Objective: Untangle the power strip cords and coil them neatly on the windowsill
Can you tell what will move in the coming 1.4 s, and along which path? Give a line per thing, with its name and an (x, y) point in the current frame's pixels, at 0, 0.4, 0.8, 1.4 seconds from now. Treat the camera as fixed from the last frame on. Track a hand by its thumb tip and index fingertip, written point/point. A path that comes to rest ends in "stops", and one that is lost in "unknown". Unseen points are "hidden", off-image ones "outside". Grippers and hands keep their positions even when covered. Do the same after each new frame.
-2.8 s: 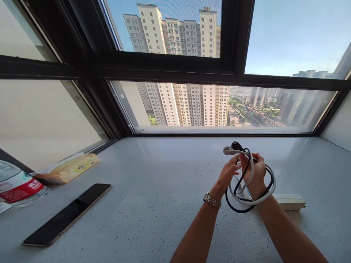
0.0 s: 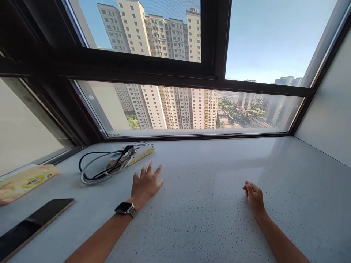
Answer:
left hand: (158, 177)/(160, 166) (175, 198)/(167, 210) (180, 201)/(168, 213) (179, 201)/(166, 213)
right hand: (246, 181)/(245, 192) (245, 180)/(253, 191) stops

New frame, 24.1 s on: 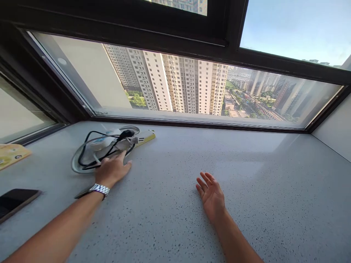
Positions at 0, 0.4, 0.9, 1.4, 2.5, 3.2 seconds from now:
white and blue power strip with grey cord: (100, 145) (128, 154) (127, 162) (125, 160) (127, 161) (129, 160)
cream power strip with black cord: (137, 140) (162, 150) (196, 159) (195, 160) (196, 160) (197, 161)
left hand: (131, 159)/(130, 154) (195, 184)/(197, 171) (186, 175)/(180, 168) (188, 173)/(186, 167) (188, 174)/(186, 176) (221, 184)/(219, 181)
right hand: (213, 178)/(206, 175) (213, 178)/(213, 172) (224, 175)/(229, 170) (226, 175)/(230, 171) (229, 174)/(232, 171) (222, 179)/(223, 175)

